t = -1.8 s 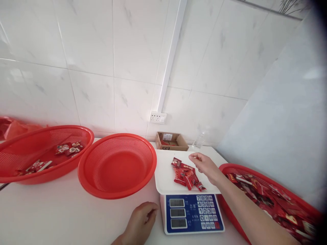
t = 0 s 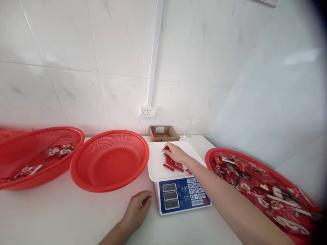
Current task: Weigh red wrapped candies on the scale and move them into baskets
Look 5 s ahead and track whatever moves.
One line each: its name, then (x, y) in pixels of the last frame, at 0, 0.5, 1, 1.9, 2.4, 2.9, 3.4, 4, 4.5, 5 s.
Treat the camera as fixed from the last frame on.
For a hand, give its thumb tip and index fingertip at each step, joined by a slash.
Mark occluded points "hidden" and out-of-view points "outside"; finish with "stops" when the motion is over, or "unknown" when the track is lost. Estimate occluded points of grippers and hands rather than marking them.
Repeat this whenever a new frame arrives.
red wrapped candy: (179, 166) (179, 166) (179, 166) (179, 166) (179, 166) (177, 161) (242, 159) hidden hidden hidden
small red candy: (189, 171) (189, 171) (189, 171) (190, 168) (185, 163) stops
dark red candy with white label: hidden hidden hidden hidden hidden hidden hidden (219, 167) (205, 153) (180, 164)
right hand: (164, 150)/(165, 151) (197, 149)/(198, 150) (235, 176)/(240, 181) (191, 169)/(188, 165) (178, 162)/(178, 156) (177, 166)/(174, 157) (237, 160)/(237, 156) (218, 169)/(217, 166) (204, 155)/(205, 146) (178, 156)/(177, 151)

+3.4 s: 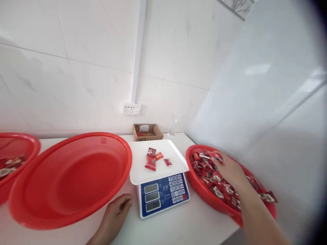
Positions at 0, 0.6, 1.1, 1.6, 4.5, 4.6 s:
dark red candy with white label: hidden (197, 163) (186, 152) (162, 163) (158, 166) (158, 166)
left hand: (132, 202)/(134, 202) (132, 201)/(133, 200) (131, 201)/(133, 203) (130, 202)/(133, 203) (137, 214)/(143, 209) (143, 219)/(151, 213)
right hand: (212, 157)/(212, 153) (197, 165)/(196, 163) (184, 153)/(186, 145) (161, 156)/(160, 150) unknown

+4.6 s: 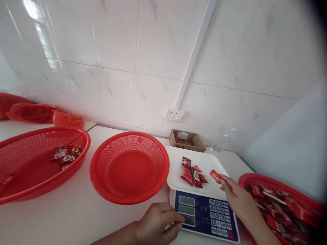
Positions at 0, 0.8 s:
narrow orange candy: (216, 176) (202, 171)
left hand: (180, 225)/(187, 223) (141, 209)/(148, 207)
right hand: (222, 180)/(217, 176) (254, 237)/(249, 227)

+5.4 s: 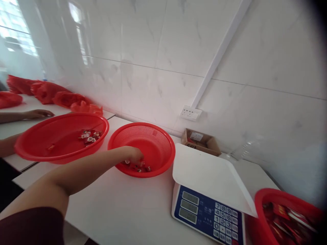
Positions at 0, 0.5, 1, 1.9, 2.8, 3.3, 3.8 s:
narrow orange candy: hidden hidden hidden (241, 177) (196, 160) stops
dark red candy with white label: hidden hidden hidden (264, 175) (197, 174) stops
red candy with dark emblem: hidden hidden hidden hidden (212, 174) (204, 172) (210, 173)

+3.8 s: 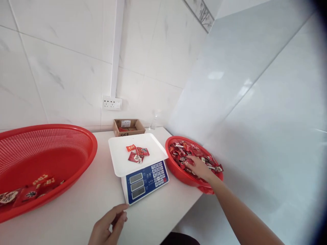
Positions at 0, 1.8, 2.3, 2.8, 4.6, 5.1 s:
long red and white candy: hidden hidden (198, 166) (189, 149) (142, 145) (142, 145)
right hand: (187, 163)/(186, 157) (192, 157)/(188, 152) (200, 169)/(193, 163) (186, 149)/(187, 149) unknown

